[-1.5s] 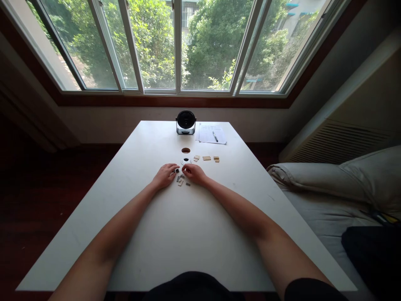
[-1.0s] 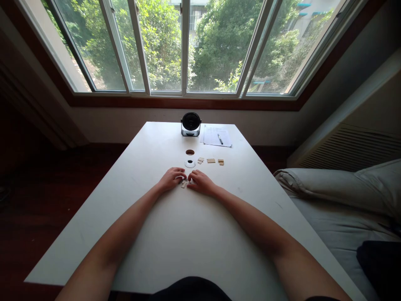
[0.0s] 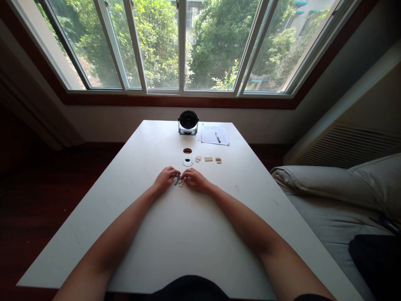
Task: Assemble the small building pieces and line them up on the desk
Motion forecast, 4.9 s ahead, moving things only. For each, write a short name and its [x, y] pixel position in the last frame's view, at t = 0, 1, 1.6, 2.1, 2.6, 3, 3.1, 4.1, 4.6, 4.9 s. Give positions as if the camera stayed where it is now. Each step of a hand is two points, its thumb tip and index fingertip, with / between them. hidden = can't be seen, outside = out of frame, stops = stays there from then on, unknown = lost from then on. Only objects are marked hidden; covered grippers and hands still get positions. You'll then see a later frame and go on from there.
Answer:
small beige building piece: [180, 185] [182, 184] [184, 173] stops
left hand: [175, 175]/[181, 175] [176, 178]/[182, 176] [181, 171]/[182, 172] [183, 174]/[182, 173] [182, 175]/[182, 174] stops
right hand: [187, 181]/[182, 181] [187, 184]/[184, 183] [186, 175]/[188, 175] stops

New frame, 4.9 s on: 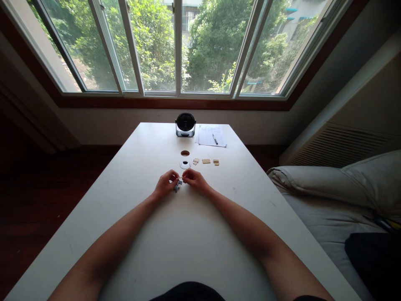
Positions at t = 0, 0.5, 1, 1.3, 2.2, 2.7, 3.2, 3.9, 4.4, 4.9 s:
left hand: [180, 180]/[179, 179] [180, 180]/[179, 177] [180, 179]/[180, 177] [179, 178]/[179, 176] [180, 174]/[179, 174] [182, 170]/[180, 169] stops
right hand: [183, 179]/[183, 177] [183, 178]/[185, 177] [183, 178]/[184, 177] [184, 177]/[185, 177] [184, 176]/[185, 175] [183, 170]/[183, 170] stops

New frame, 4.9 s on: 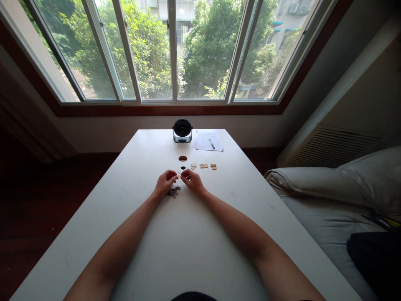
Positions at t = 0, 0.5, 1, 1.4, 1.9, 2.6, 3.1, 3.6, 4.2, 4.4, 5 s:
small beige building piece: [179, 176] [179, 175] [181, 173] [195, 169] stops
small cream building piece: hidden hidden hidden hidden hidden hidden [177, 188] [179, 175] stops
small gray building block: hidden hidden hidden hidden hidden [175, 193] [175, 192] [180, 184] stops
left hand: [178, 177]/[177, 176] [178, 177]/[178, 174] [177, 176]/[177, 173] [177, 177]/[177, 175] [178, 179]/[178, 178] [169, 174]/[170, 173] [171, 175]/[172, 174] [176, 177]/[178, 178] stops
right hand: [182, 177]/[182, 176] [182, 177]/[181, 176] [185, 173]/[184, 174] [197, 168]/[196, 168] [197, 168]/[196, 166] [182, 194]/[177, 192] [180, 191]/[176, 190] [182, 178]/[181, 178] stops

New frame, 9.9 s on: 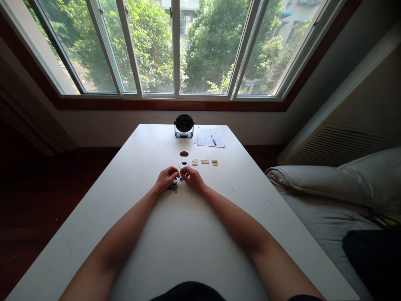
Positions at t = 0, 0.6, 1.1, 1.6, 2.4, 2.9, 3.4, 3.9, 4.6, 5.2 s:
small cream building piece: [180, 171] [180, 171] [180, 171] [194, 158] stops
left hand: [180, 173]/[179, 174] [180, 174]/[179, 173] [180, 175]/[179, 173] [179, 174]/[178, 173] [178, 174]/[179, 174] [177, 173]/[178, 173] [167, 166]/[172, 169] [171, 168]/[174, 169] [175, 175]/[176, 174] [175, 173]/[176, 174]
right hand: [182, 175]/[181, 175] [181, 175]/[181, 174] [181, 174]/[182, 175] [196, 159]/[196, 159] [198, 159]/[197, 159] [195, 166]/[193, 166] [180, 189]/[178, 181] [183, 185]/[181, 183] [182, 187]/[179, 184] [178, 185]/[176, 182]

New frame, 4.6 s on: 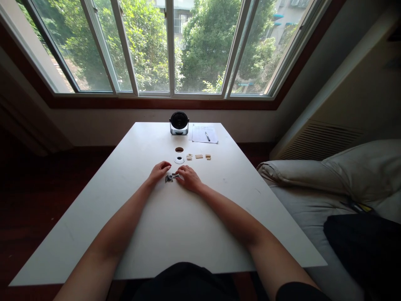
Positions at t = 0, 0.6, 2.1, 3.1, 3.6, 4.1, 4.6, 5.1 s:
right hand: [177, 179]/[175, 176] [174, 177]/[172, 175] [180, 174]/[178, 173] [180, 173]/[180, 172] [183, 172]/[182, 170] [184, 169]/[185, 171] stops

